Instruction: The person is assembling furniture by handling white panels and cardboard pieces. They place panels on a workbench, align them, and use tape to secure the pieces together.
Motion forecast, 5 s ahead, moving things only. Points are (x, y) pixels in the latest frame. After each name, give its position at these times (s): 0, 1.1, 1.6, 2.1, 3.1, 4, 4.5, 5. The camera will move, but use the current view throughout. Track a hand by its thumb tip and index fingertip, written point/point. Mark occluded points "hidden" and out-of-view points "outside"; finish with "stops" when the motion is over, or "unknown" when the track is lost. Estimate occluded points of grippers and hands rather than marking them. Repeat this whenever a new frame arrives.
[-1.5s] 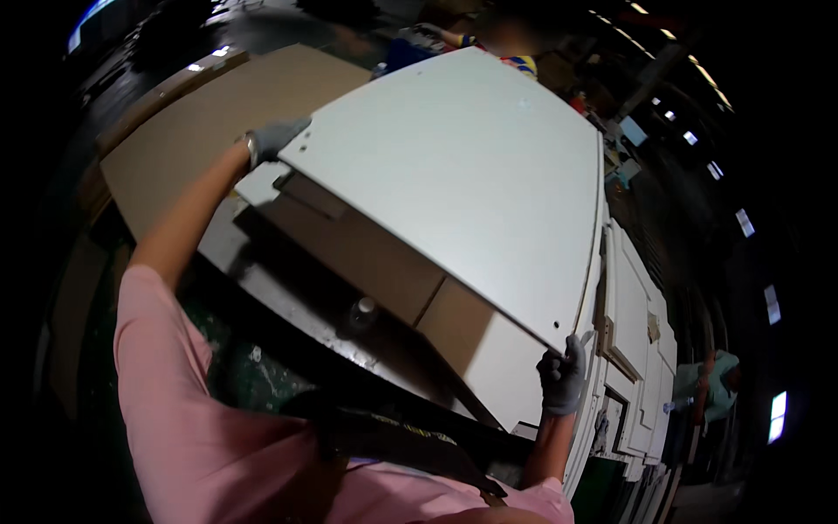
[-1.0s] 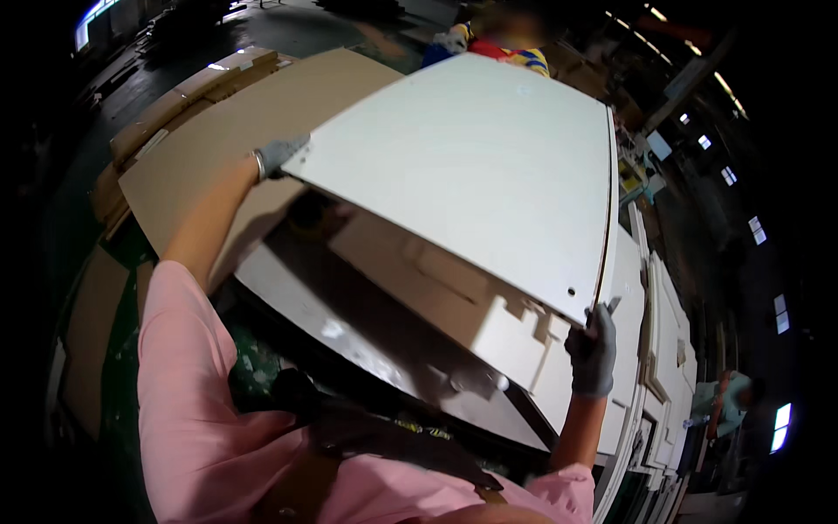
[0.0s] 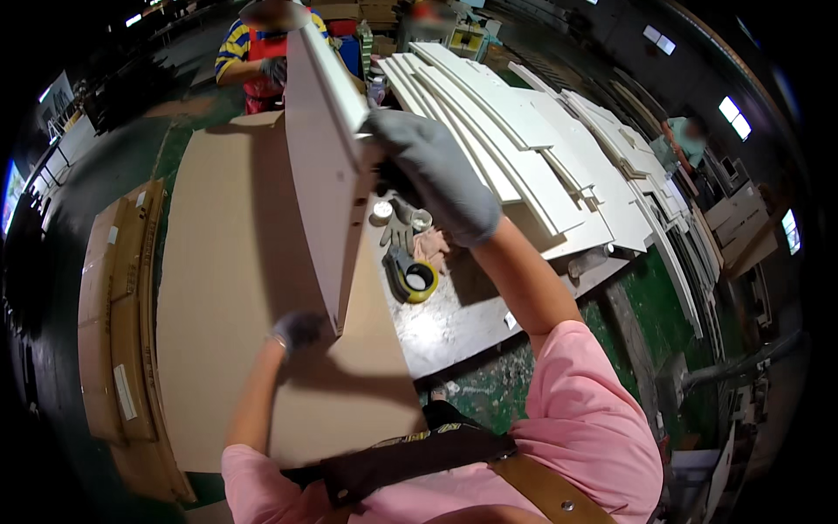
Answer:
large white grooved panel: (321, 164) (315, 187) (315, 174) (333, 209) (299, 140) (316, 81) (217, 227) (229, 250)
small yellow utility knife: hidden (351, 298) (349, 320) (354, 332) (382, 352) (377, 354) (384, 354) (397, 351)
left hand: (321, 325)/(323, 319) (242, 142)/(242, 91) (400, 165)/(369, 64) (406, 173)/(415, 150) (385, 166)/(393, 147) (365, 161)/(373, 138) (95, 289)/(90, 270) (138, 353)/(132, 349)
right hand: (363, 117)/(361, 158) (346, 304)/(343, 284) (346, 330)/(343, 308) (354, 338)/(348, 324) (376, 356)/(373, 360) (372, 358)/(370, 363) (378, 357)/(375, 363) (390, 355)/(386, 361)

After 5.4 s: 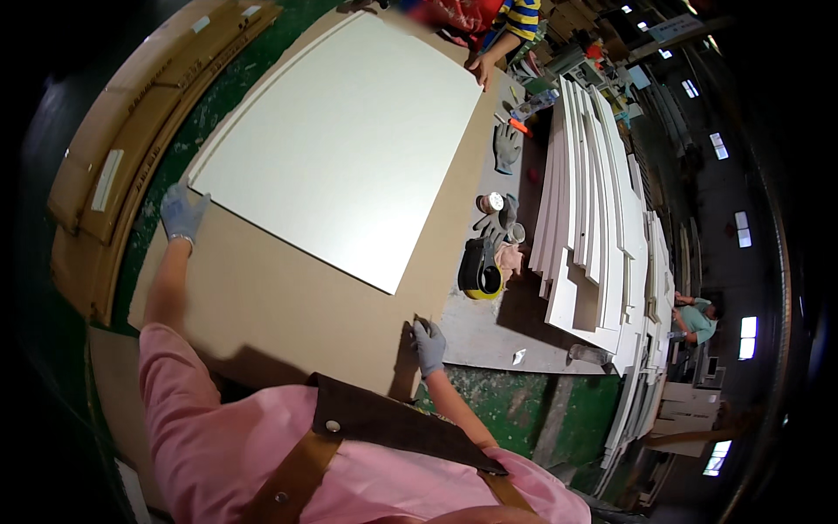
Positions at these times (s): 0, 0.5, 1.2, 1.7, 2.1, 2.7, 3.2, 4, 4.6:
large white grooved panel: (347, 144) (370, 118) (371, 136) stops
small yellow utility knife: (418, 322) (417, 273) (400, 313) (433, 395) (418, 381) (385, 369) (482, 372) (550, 389) hidden
left hand: (208, 198)/(185, 176) (232, 204)/(212, 176) (282, 300)/(270, 275) (289, 326)/(271, 306) (314, 350)/(293, 332) (300, 395)/(277, 388) (348, 378)/(335, 367) (406, 366)/(385, 355) (459, 381)/(449, 376)
right hand: (415, 322)/(417, 320) (404, 275)/(426, 267) (397, 320)/(402, 308) (437, 398)/(431, 387) (414, 390)/(412, 378) (388, 380)/(380, 369) (479, 377)/(478, 369) (549, 388)/(545, 388) (616, 377)/(615, 373)

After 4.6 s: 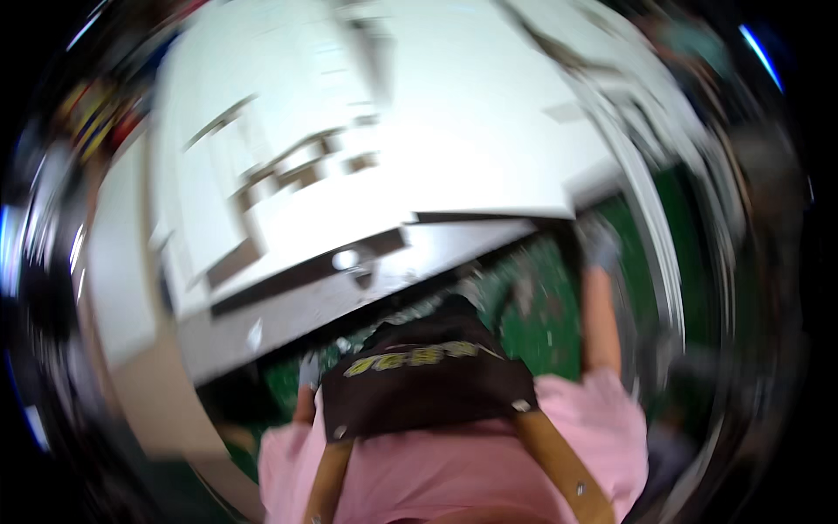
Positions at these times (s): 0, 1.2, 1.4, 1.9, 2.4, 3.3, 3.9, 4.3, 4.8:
grey cloth rag: hidden (592, 8) (235, 165) (145, 410) (132, 305) (120, 329) (150, 251) (115, 319) (164, 224)
left hand: (321, 350)/(320, 347) (417, 425)/(416, 424) (387, 424)/(386, 420) (272, 450)/(266, 451) (199, 391)/(207, 393) (147, 382)/(151, 385) (138, 372)/(139, 385) (134, 376)/(139, 390) (131, 375)/(135, 388)
right hand: (597, 226)/(594, 218) (622, 52)/(615, 32) (357, 89)/(317, 66) (85, 389)/(81, 383) (141, 306)/(133, 304) (121, 333)/(114, 327) (135, 267)/(134, 258) (109, 325)/(106, 320) (151, 235)/(148, 227)

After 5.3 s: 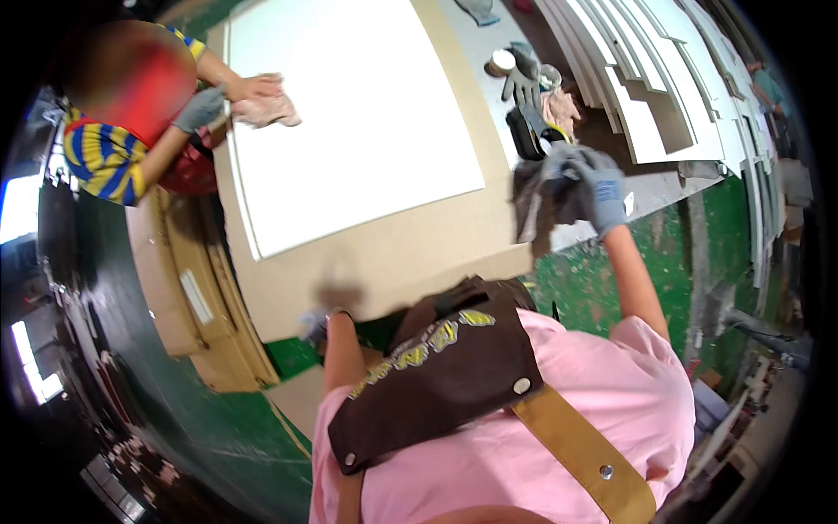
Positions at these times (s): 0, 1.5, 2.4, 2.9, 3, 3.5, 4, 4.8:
small yellow utility knife: hidden (423, 54) (510, 184) (480, 175) (452, 182) (292, 235) (269, 191) (323, 248)
grey cloth rag: (547, 194) hidden (579, 180) stops
left hand: (342, 285)/(331, 277) (327, 326)/(328, 323) (260, 282)/(249, 279) (274, 273)/(271, 269) (273, 272)/(273, 267) (268, 325)/(270, 318) (324, 339)/(328, 336) (213, 225)/(206, 213)
right hand: (585, 178)/(570, 155) (428, 55)/(421, 54) (506, 192)/(509, 173) (479, 179)/(480, 169) (450, 186)/(451, 175) (294, 239)/(294, 225) (273, 193)/(267, 190) (324, 258)/(321, 246)

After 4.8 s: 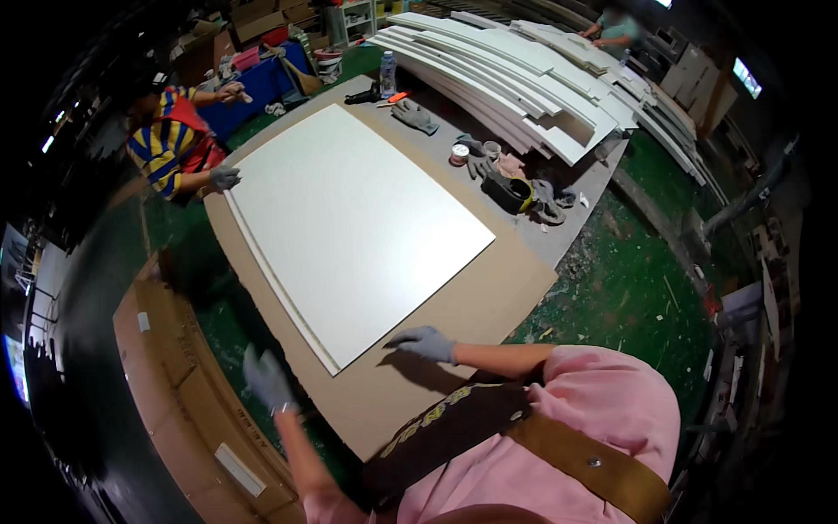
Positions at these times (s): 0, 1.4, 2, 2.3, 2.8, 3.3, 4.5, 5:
small yellow utility knife: (394, 343) (527, 304) (523, 271) (553, 212) (555, 92) (599, 174) (603, 143) (611, 136)
wide plain white panel: (583, 76) (583, 76) (583, 76) (583, 76) (583, 76) (583, 76) (595, 89) (584, 86)
left hand: (269, 358)/(256, 350) (460, 332)/(441, 319) (453, 336)/(432, 326) (457, 320)/(435, 327) (496, 315)/(470, 320) (515, 297)/(494, 298) (600, 260)/(589, 265) (611, 261)/(601, 270)
right hand: (400, 350)/(390, 344) (528, 313)/(518, 304) (531, 278)/(515, 274) (559, 216)/(542, 212) (558, 94)/(551, 87) (602, 176)/(596, 166) (603, 132)/(599, 138) (609, 128)/(609, 132)

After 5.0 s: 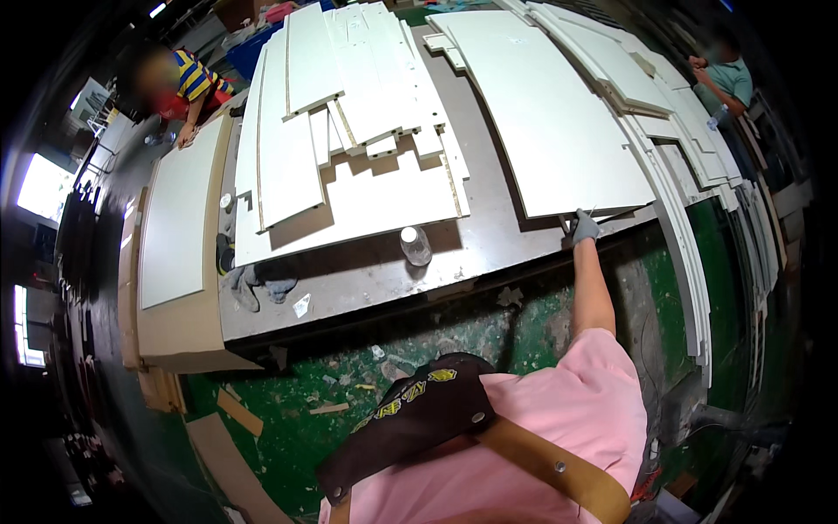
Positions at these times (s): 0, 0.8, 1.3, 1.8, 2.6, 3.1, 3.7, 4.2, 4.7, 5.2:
small yellow utility knife: (572, 221) (342, 111) hidden hidden (233, 257) (208, 277) (186, 296) (199, 298) (211, 275) (213, 283)
wide plain white panel: (550, 118) (504, 95) stops
narrow white grooved panel: (309, 59) (306, 57) (316, 50) (285, 96) (220, 185) (254, 225) (194, 204) (187, 261) (199, 247) (195, 223)
left hand: (225, 376)/(214, 372) (260, 429)/(256, 428) (295, 397)/(297, 393) (247, 335)/(250, 324) (174, 284)/(183, 265) (212, 270)/(212, 247) (177, 311)/(179, 296) (175, 331)/(177, 322) (182, 306)/(180, 298) (195, 303)/(190, 283)
right hand: (577, 207)/(573, 213) (339, 115)/(333, 94) (343, 99)/(337, 87) (287, 156)/(284, 144) (220, 256)/(233, 240) (238, 252)/(250, 244) (174, 298)/(186, 288) (187, 305)/(196, 293) (202, 281)/(217, 274) (218, 297)/(212, 279)

